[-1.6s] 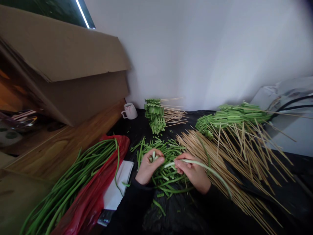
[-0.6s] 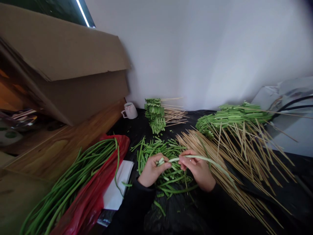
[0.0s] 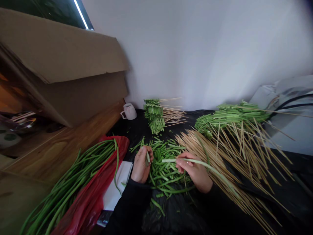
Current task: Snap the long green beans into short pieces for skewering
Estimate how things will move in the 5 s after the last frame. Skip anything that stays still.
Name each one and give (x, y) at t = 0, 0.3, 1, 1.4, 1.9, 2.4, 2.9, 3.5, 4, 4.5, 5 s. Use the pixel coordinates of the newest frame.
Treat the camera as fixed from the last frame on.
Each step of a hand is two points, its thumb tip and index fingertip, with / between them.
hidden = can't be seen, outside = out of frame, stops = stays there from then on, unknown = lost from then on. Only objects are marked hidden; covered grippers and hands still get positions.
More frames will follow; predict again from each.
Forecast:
pale green long bean: (202, 164) (201, 164) (194, 156) (192, 164) (196, 164) (194, 162) (192, 164) (187, 156) (188, 160) (188, 165) (177, 176)
bunch of short pale bean pieces: (148, 157) (153, 157) (162, 165) (154, 158) (146, 154) (152, 159) (154, 160) (160, 164) (159, 161) (149, 155) (152, 156)
left hand: (147, 146)/(149, 151) (165, 158)/(163, 160) (174, 169)/(171, 170) (162, 156)/(163, 158) (154, 151)/(154, 154) (165, 158)/(163, 161) (166, 158)/(166, 164) (174, 169)/(171, 172) (169, 162)/(168, 165) (156, 150)/(157, 155) (162, 154)/(162, 157)
right hand: (176, 159)/(176, 161) (174, 162)/(175, 163) (178, 157)/(179, 159) (175, 161)/(175, 163) (176, 160)/(177, 163) (176, 158)/(178, 160) (175, 162)/(175, 163) (177, 159)/(178, 160) (176, 159)/(178, 161) (177, 160)/(172, 159) (171, 169)/(166, 169)

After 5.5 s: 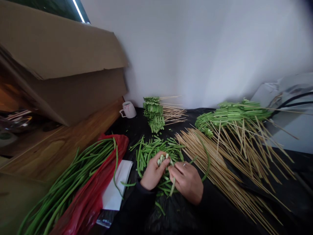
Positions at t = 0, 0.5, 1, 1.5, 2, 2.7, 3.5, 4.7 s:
pale green long bean: (174, 180) (187, 163) (184, 160) (175, 171) (185, 156) (177, 163) (168, 158) (173, 165)
bunch of short pale bean pieces: (162, 159) (161, 160) (153, 157) (157, 161) (158, 163) (154, 159) (153, 156) (160, 165)
left hand: (171, 160)/(170, 160) (170, 160)/(172, 160) (165, 155)/(166, 157) (166, 158)/(164, 162) (170, 161)/(169, 159) (162, 157)/(168, 164) (162, 154)/(162, 160) (176, 172)/(170, 170)
right hand: (172, 170)/(169, 171) (182, 159)/(181, 162) (180, 156)/(178, 159) (174, 168)/(169, 168) (181, 157)/(179, 156) (180, 156)/(179, 159) (174, 164)/(176, 165) (173, 165)/(170, 164)

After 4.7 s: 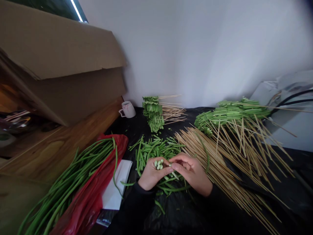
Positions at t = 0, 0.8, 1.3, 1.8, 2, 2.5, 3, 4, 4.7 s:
pale green long bean: (172, 164) (169, 162) (171, 154) (171, 158) (171, 157) (171, 162) (172, 162) (178, 154) (183, 149)
bunch of short pale bean pieces: (159, 164) (147, 156) (148, 157) (159, 164) (158, 163) (161, 166) (157, 162) (156, 148) (167, 149)
left hand: (175, 171)/(170, 169) (158, 154)/(157, 155) (160, 153)/(159, 148) (168, 161)/(170, 158) (169, 161)/(169, 159) (172, 165)/(173, 162) (170, 161)/(170, 163) (160, 139)/(160, 136) (150, 153)/(149, 154)
right hand: (173, 165)/(169, 163) (177, 159)/(180, 169) (179, 158)/(175, 158) (179, 160)/(173, 156) (181, 159)/(174, 153) (175, 165)/(172, 164) (174, 162)/(170, 164) (181, 156)/(178, 157) (186, 151)/(182, 150)

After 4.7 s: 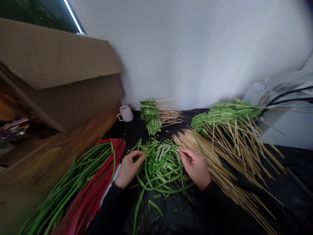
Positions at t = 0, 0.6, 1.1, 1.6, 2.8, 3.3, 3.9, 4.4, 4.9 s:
bright green long bean: (179, 191) (179, 191) (169, 171) (181, 160) (221, 173) (218, 182) (222, 196) (221, 197) (214, 186)
left hand: (147, 156)/(147, 157) (150, 167)/(148, 159) (145, 148)/(135, 137) (163, 153)/(158, 143) (163, 163)/(165, 163) (163, 160)/(163, 163) (145, 146)/(147, 150) (165, 167)/(164, 165) (162, 164)/(162, 168)
right hand: (182, 153)/(179, 152) (188, 150)/(187, 151) (177, 162)/(179, 165) (169, 166)/(169, 150) (178, 159)/(175, 162) (178, 156)/(178, 158) (172, 163)/(171, 165) (170, 167)/(169, 167) (174, 160)/(176, 163)

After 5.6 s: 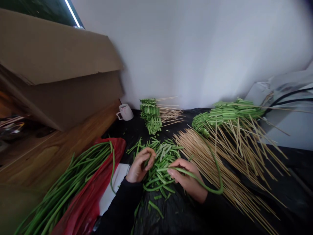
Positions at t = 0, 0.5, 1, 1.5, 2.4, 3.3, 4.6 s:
bright green long bean: (214, 191) (215, 178) (212, 176) (209, 175) (209, 171) (205, 162) (206, 164)
left hand: (151, 154)/(155, 156) (171, 171)/(167, 175) (160, 153)/(159, 159) (163, 157)/(164, 162) (173, 169)/(169, 173) (168, 164)/(170, 165) (175, 174)/(172, 176)
right hand: (169, 170)/(170, 171) (175, 161)/(176, 163) (172, 165)/(170, 163) (172, 169)/(170, 167) (173, 165)/(176, 167) (174, 164)/(173, 163) (171, 164)/(175, 175)

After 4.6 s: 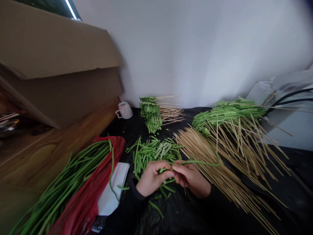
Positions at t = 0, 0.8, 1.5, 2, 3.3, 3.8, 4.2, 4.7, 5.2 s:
bright green long bean: (207, 164) (208, 167) (208, 169) (206, 169) (205, 177) (216, 216) (226, 197) (230, 194) (234, 202)
left hand: (176, 174)/(172, 176) (172, 166)/(171, 165) (171, 170)/(172, 169) (172, 170)/(173, 168) (170, 174)/(163, 181) (166, 180)/(162, 181) (172, 169)/(175, 171) (170, 171)/(171, 176) (155, 152)/(155, 163)
right hand: (172, 164)/(175, 175) (175, 160)/(175, 172) (174, 164)/(176, 176) (173, 163)/(177, 178) (169, 172)/(176, 184) (169, 180)/(170, 187) (173, 163)/(174, 174) (172, 164)/(174, 176) (175, 163)/(179, 179)

